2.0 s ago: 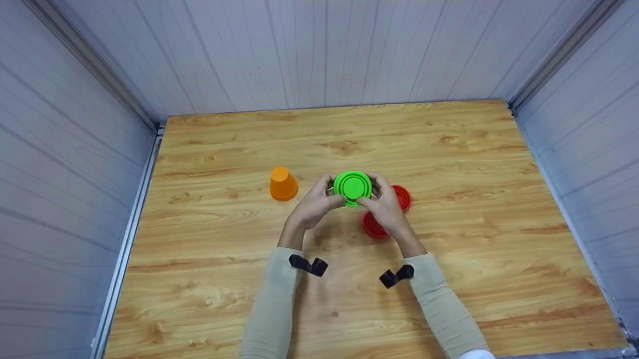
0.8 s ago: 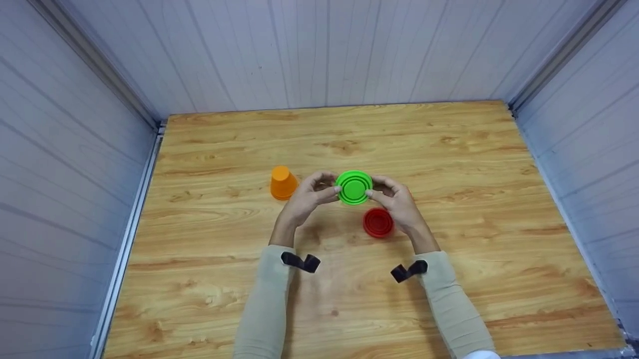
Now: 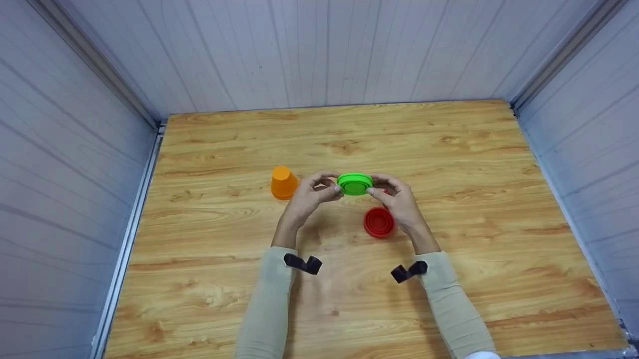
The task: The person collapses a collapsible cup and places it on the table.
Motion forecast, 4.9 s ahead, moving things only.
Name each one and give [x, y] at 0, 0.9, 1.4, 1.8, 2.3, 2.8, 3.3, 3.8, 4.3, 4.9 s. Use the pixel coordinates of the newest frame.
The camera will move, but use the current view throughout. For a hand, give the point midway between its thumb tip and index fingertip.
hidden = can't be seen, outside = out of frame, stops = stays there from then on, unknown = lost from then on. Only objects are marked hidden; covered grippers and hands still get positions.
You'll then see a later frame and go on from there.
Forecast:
left hand: [337, 180] [334, 182] [336, 179] [340, 180] [343, 179] [344, 178] [348, 184] [353, 186] [347, 185] [319, 186]
right hand: [365, 182] [364, 181] [365, 181] [368, 179] [369, 176] [368, 170] [370, 171] [373, 172] [375, 170] [381, 167]

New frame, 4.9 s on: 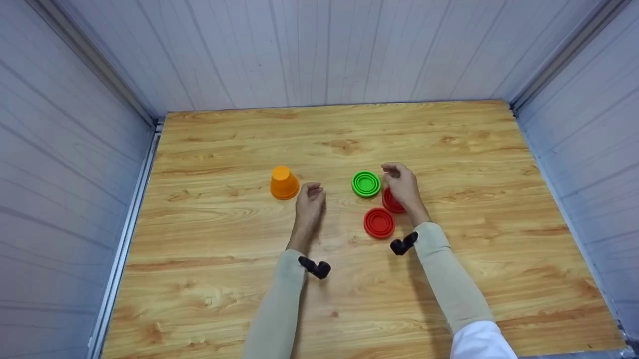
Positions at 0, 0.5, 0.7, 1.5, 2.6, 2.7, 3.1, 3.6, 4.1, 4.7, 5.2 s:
orange collapsible cup: [284, 183] [284, 183] [284, 183] [284, 182] [323, 184] [325, 184] [336, 186] [343, 186] [346, 185] [345, 194] [349, 203]
left hand: [319, 187] [296, 193] [281, 190] [280, 176] [318, 176] [322, 176] [333, 179] [341, 180] [335, 178] [332, 179] [338, 189]
right hand: [381, 168] [382, 164] [383, 164] [382, 162] [375, 165] [373, 165] [365, 169] [357, 175] [359, 174] [355, 182] [355, 187]

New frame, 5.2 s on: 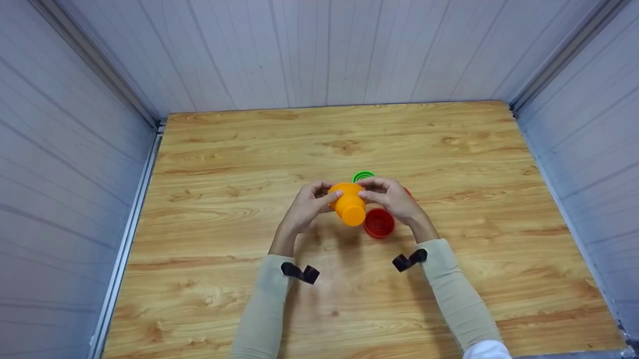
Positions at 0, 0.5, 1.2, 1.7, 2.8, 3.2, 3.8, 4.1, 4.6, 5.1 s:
orange collapsible cup: [348, 202] [348, 204] [350, 194] [343, 191] [347, 190] [345, 189] [349, 195] stops

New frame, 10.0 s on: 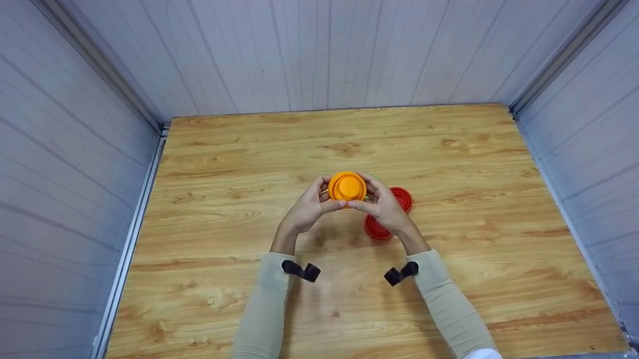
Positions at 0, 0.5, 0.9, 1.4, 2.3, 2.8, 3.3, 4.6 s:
left hand: [340, 190] [342, 190] [341, 191] [340, 188] [336, 188] [335, 187] [331, 181] [327, 176]

